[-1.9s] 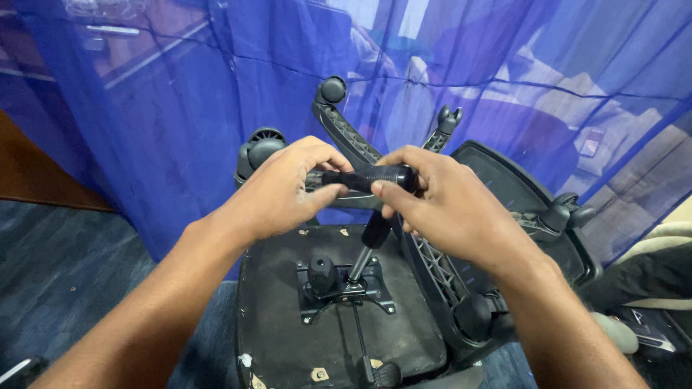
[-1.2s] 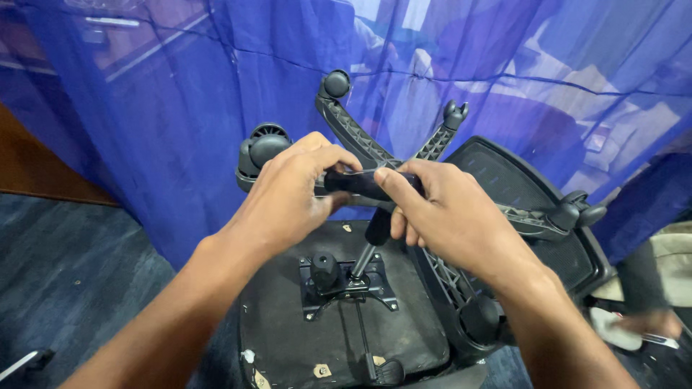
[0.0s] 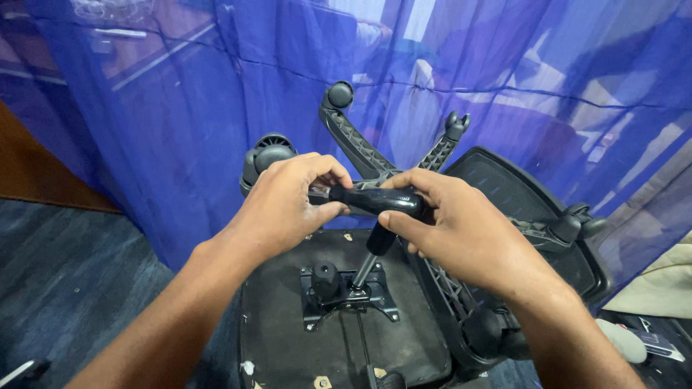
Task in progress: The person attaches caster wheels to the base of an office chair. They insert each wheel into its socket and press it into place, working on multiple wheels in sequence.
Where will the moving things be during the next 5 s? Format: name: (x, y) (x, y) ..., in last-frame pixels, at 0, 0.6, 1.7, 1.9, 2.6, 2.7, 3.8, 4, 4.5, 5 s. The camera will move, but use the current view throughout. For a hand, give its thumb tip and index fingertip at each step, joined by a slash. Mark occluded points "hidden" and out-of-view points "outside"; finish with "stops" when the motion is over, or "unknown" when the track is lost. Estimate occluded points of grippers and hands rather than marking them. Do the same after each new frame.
right hand: (378, 222)/(382, 200) (378, 212)/(385, 185) (386, 219)/(383, 183) (391, 210)/(388, 182) (383, 210)/(390, 192) (381, 200)/(392, 209) (385, 213)/(395, 190) (378, 204)/(389, 218) (392, 202)/(390, 218) (382, 202)/(393, 227)

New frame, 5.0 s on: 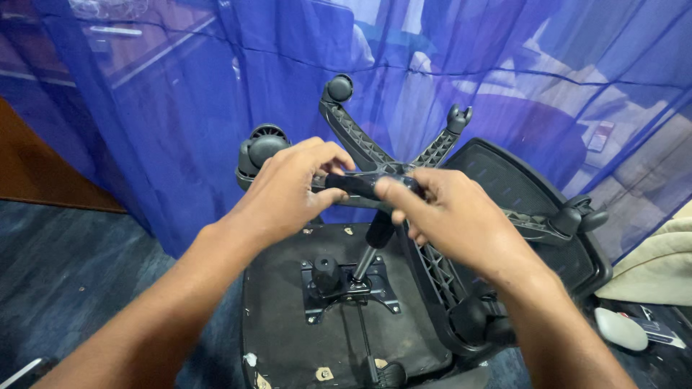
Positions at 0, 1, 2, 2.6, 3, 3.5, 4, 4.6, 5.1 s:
left hand: (340, 197)/(346, 167) (345, 195)/(343, 171) (335, 197)/(338, 168) (327, 192)/(339, 170) (331, 197)/(326, 168) (334, 193)/(333, 159) (338, 191)/(337, 162) (336, 200)/(338, 173) (338, 198)/(336, 173)
right hand: (382, 189)/(393, 213) (387, 172)/(387, 205) (371, 181)/(383, 211) (372, 178)/(378, 208) (372, 178)/(381, 198) (377, 171)/(385, 195) (377, 171)/(387, 193) (376, 185)/(382, 213) (365, 195)/(388, 200)

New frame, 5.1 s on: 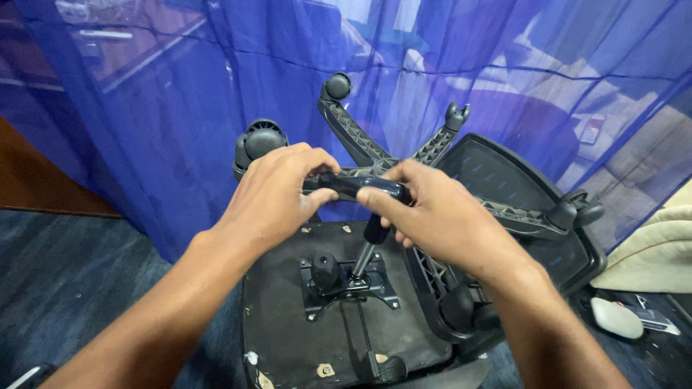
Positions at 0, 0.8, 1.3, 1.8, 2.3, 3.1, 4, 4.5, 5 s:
black-handled screwdriver: (351, 186) (336, 191) (344, 176) (344, 178) (339, 182) (346, 170) (350, 170) (352, 162) (358, 158)
black five-legged chair base with casters: (387, 174) (406, 174) (394, 180) (398, 182) (389, 181) (393, 178) (395, 177) stops
left hand: (333, 198)/(331, 172) (322, 198)/(323, 174) (330, 191)/(324, 159) (328, 186)/(330, 167) (331, 192)/(335, 169) (338, 184)/(339, 158) (333, 179)/(335, 152) (336, 179)/(336, 153) (331, 161)/(333, 146)
right hand: (360, 194)/(383, 199) (354, 198)/(364, 221) (369, 185)/(377, 175) (369, 180)/(370, 184) (357, 199)/(357, 189) (371, 151)/(373, 201) (373, 156)/(369, 197) (370, 171)/(364, 167) (371, 174)/(377, 155)

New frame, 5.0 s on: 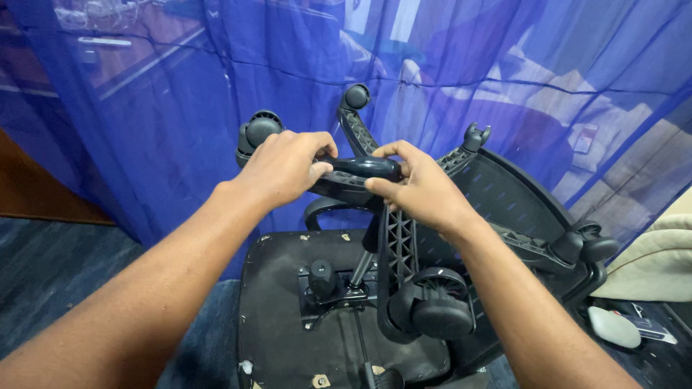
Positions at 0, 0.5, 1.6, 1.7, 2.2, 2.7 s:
black-handled screwdriver: (355, 166) (329, 171) (490, 209) (479, 209) (468, 190) (466, 194)
left hand: (328, 169)/(330, 154) (311, 179)/(319, 160) (348, 205)/(345, 197) (357, 204)/(357, 202) (390, 232)/(379, 211) (348, 204)/(348, 177)
right hand: (368, 183)/(374, 164) (350, 164)/(349, 198) (526, 193)/(521, 209) (514, 195)/(506, 206) (493, 173)/(486, 189) (493, 178)/(478, 186)

